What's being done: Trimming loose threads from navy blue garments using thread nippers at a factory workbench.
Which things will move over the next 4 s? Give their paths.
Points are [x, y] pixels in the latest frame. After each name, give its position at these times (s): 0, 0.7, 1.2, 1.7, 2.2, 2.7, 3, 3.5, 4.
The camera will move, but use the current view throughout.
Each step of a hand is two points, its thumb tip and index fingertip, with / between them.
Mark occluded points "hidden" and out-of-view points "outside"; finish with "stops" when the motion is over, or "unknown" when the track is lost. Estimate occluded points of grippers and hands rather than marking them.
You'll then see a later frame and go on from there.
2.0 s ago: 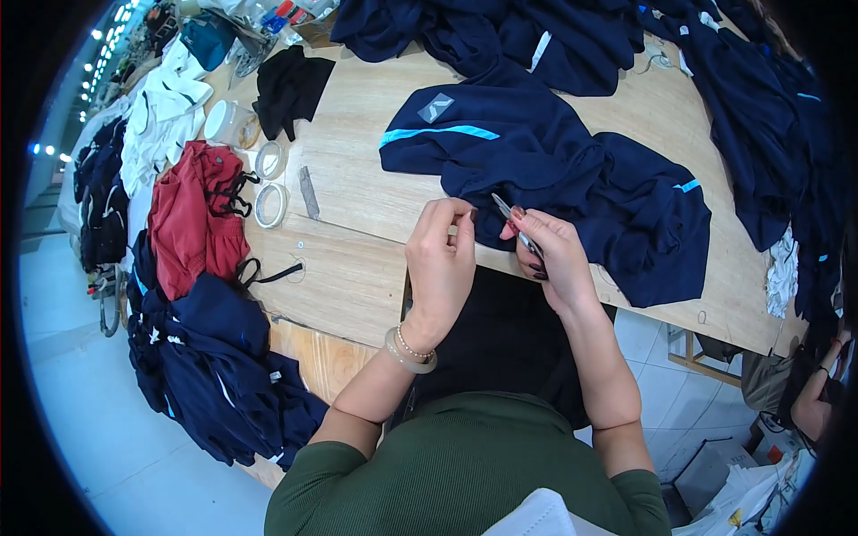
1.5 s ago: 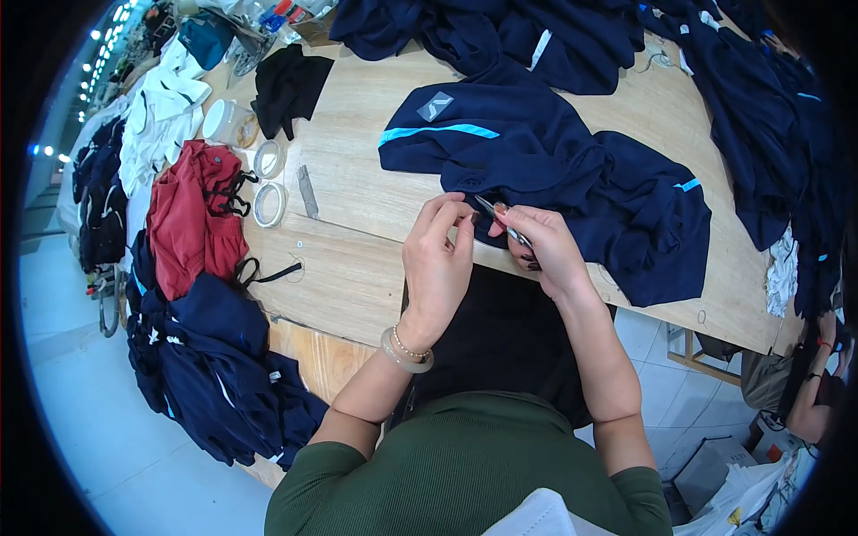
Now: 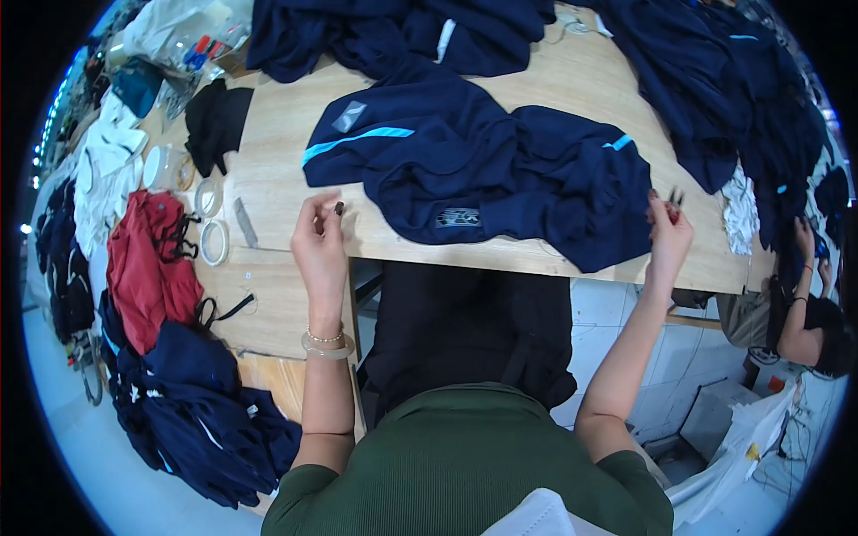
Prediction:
navy garment with light blue stripes: [483, 174] [492, 173] [498, 171] [501, 159] [506, 178] [496, 167] stops
red-handled thread nippers: [673, 206] [641, 182] [677, 179] [677, 168] [705, 204] [653, 165] [548, 143] [555, 210] [565, 227]
left hand: [329, 196]/[345, 206] [408, 192]/[417, 197] [332, 150]/[348, 145] [313, 144]/[323, 133] [314, 163]/[330, 151] [375, 145]/[373, 137] [470, 153]/[478, 138] [500, 214]/[504, 191] [506, 220]/[499, 198]
right hand: [653, 195]/[650, 201] [609, 183]/[612, 185] [657, 174]/[655, 173] [664, 165]/[655, 160] [680, 198]/[676, 190] [634, 165]/[633, 159] [549, 154]/[550, 130] [550, 210]/[540, 188] [549, 221]/[550, 204]

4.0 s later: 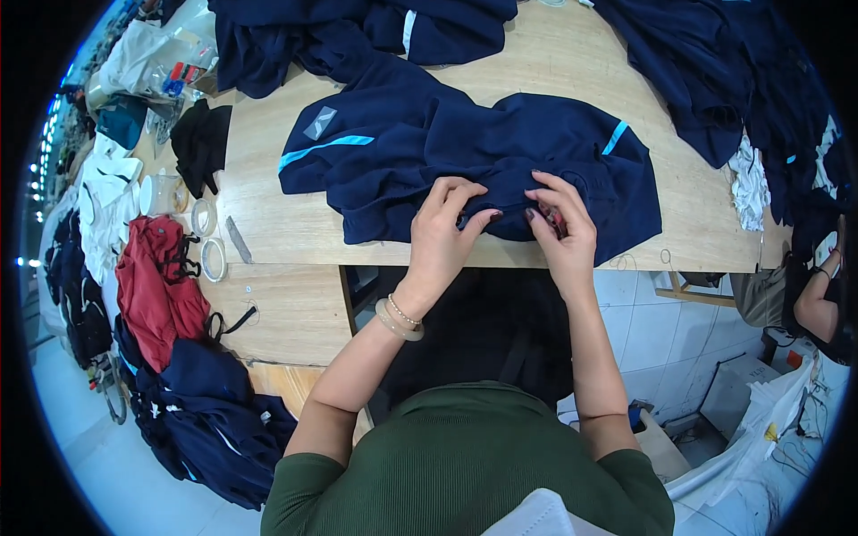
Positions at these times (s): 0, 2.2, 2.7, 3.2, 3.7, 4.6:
navy garment with light blue stripes: [476, 163] [477, 161] [474, 159] [464, 161] [469, 162] [455, 163]
red-handled thread nippers: [552, 217] [544, 223] [525, 228] [577, 211] [626, 176] [655, 203]
left hand: [490, 214]/[480, 192] [492, 192]/[490, 189] [489, 186]/[486, 188] [379, 171]/[395, 175] [356, 231]/[354, 211] [324, 231]/[316, 234]
right hand: [535, 211]/[534, 194] [543, 230]/[548, 229] [522, 235]/[533, 233] [577, 223]/[576, 209] [601, 194]/[605, 178] [652, 200]/[656, 205]

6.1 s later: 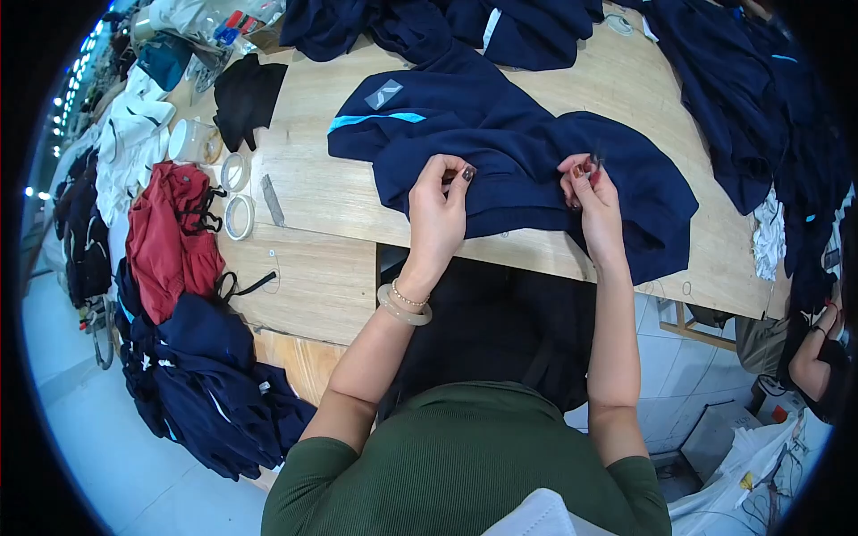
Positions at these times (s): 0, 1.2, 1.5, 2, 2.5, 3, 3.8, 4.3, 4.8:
red-handled thread nippers: [590, 167] [506, 176] [503, 179] [518, 179] [521, 170] [515, 185] [518, 186] [502, 186] [489, 252]
left hand: [467, 169]/[468, 172] [456, 160]/[458, 162] [445, 158]/[448, 160] [315, 169]/[316, 167] [479, 190]/[470, 181] [450, 170]/[454, 175] [459, 185]/[463, 181] [417, 159]/[427, 160] [347, 157]/[330, 141]
right hand: [573, 165]/[562, 175] [505, 183]/[523, 177] [505, 188]/[521, 178] [516, 186]/[530, 180] [514, 180]/[530, 177] [517, 196]/[529, 182] [521, 194]/[534, 184] [504, 194]/[518, 183] [465, 261]/[450, 235]

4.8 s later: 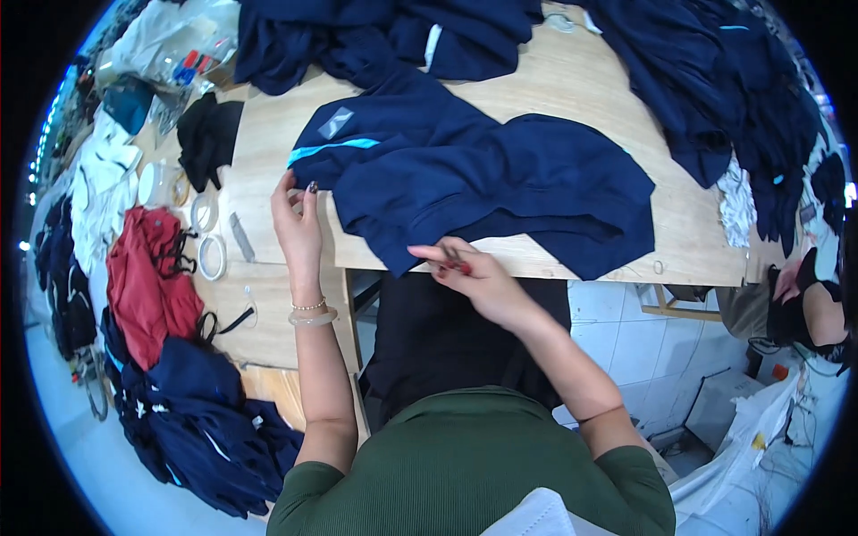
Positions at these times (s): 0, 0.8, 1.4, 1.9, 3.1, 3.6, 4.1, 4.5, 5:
navy garment with light blue stripes: [476, 181] [457, 154] [478, 211] [465, 209] [470, 208] [468, 207] [469, 209] [469, 209] [456, 209]
red-handled thread nippers: [456, 264] [815, 250] [652, 198] [621, 207] [606, 209] [604, 207] [631, 205] [687, 196] [571, 168]
left hand: [312, 187]/[294, 172] [107, 212]/[94, 200] [478, 206]/[491, 185] [557, 206]/[553, 175] [564, 193]/[569, 188] [565, 193]/[568, 189] [553, 192]/[557, 188] [588, 346]/[585, 327] [486, 222]/[450, 146]
right hand: [434, 276]/[416, 253] [783, 203]/[791, 171] [616, 190]/[617, 169] [589, 201]/[589, 183] [603, 223]/[623, 215] [602, 218]/[620, 219] [627, 213]/[641, 207] [677, 201]/[670, 190] [561, 177]/[549, 176]

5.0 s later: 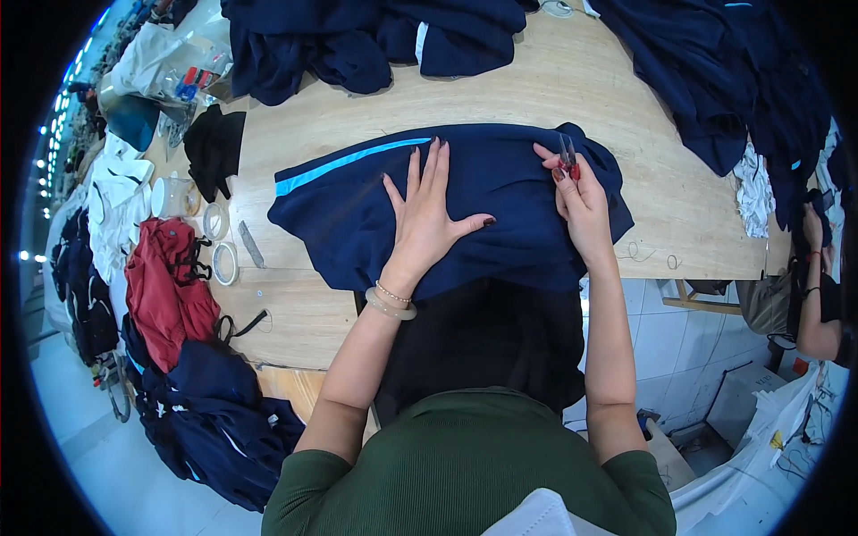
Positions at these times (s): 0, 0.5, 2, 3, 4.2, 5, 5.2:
red-handled thread nippers: [570, 158] [563, 162] [563, 164] [514, 178] [520, 162] [495, 169] [494, 170]
left hand: [487, 218]/[444, 144] [490, 189]/[492, 180] [484, 191]/[481, 189] [476, 165]/[457, 138] [484, 186]/[480, 176] [466, 170]/[469, 171] [468, 171]/[471, 172]
right hand: [560, 169]/[548, 168] [555, 173]/[546, 175] [555, 172]/[545, 170] [513, 184]/[527, 177] [519, 168]/[521, 164] [508, 170]/[509, 162] [507, 170]/[506, 163]

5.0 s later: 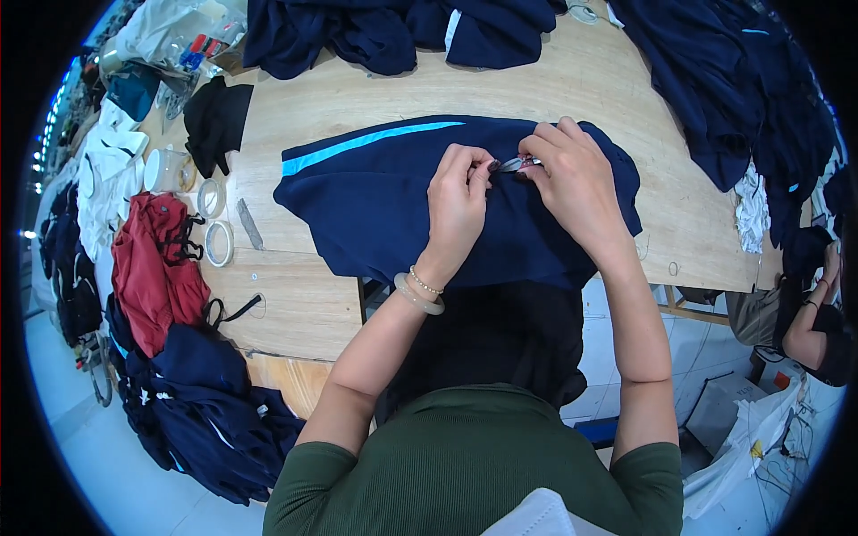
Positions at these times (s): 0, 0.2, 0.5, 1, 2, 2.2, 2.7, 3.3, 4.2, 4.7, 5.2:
navy garment with light blue stripes: [461, 201] [461, 201] [461, 198] [461, 201] [463, 202] [463, 202] [453, 197] [511, 162] [535, 175] [563, 180] [544, 177]
red-handled thread nippers: [517, 163] [516, 164] [544, 118] [500, 126] [678, 159] [681, 171] [639, 159] [706, 170] [511, 147] [740, 188] [602, 213]
left hand: [486, 163]/[488, 164] [487, 163]/[490, 164] [458, 127]/[457, 121] [455, 121]/[455, 120] [279, 142]/[288, 149] [270, 170]/[281, 178] [273, 153]/[284, 151] [303, 161]/[317, 159] [444, 197]/[484, 194] [438, 157]/[435, 137] [462, 212]/[463, 180]
right hand: [531, 167]/[532, 159] [530, 166]/[530, 159] [535, 130]/[538, 118] [500, 132]/[508, 123] [650, 144]/[647, 148] [667, 162]/[652, 168] [608, 165]/[621, 164] [687, 170]/[690, 153] [514, 164]/[514, 151] [711, 173]/[713, 170] [588, 201]/[589, 183]

